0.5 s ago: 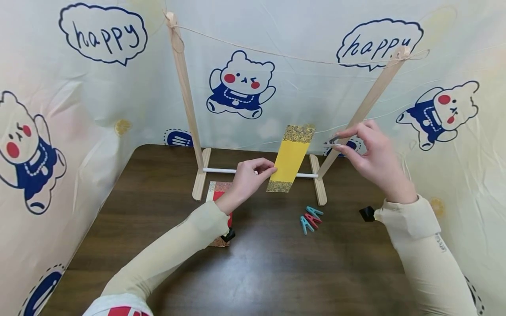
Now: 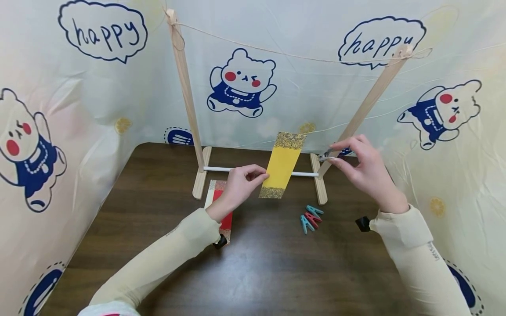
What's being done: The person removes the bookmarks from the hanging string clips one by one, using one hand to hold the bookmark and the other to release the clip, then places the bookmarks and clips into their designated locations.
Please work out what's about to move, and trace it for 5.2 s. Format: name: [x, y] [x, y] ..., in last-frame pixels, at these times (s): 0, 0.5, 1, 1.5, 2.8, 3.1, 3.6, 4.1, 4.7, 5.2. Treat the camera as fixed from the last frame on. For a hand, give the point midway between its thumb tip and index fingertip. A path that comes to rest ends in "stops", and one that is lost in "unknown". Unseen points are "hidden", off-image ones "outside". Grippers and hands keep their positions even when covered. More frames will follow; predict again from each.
yellow bookmark with patterned ends: [281, 166] [276, 173] [270, 182] [261, 187] [235, 200] [231, 201] [228, 204] [227, 206] [226, 208] [228, 210]
gray clothespin: [326, 155] [322, 167] [318, 175] [312, 185] [306, 201] [302, 203] [302, 208] [301, 212] [299, 216] [298, 219]
left hand: [261, 176] [256, 183] [250, 192] [242, 197] [218, 208] [213, 209] [210, 210] stops
right hand: [325, 156] [319, 166] [313, 175] [310, 185] [304, 201] [303, 206] [302, 211] [301, 215] [296, 219] [295, 223]

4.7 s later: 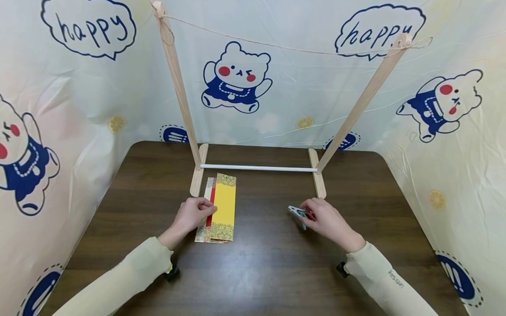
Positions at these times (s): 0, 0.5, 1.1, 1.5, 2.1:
right hand: [294, 215] [293, 220] [289, 224] [288, 227] [285, 230]

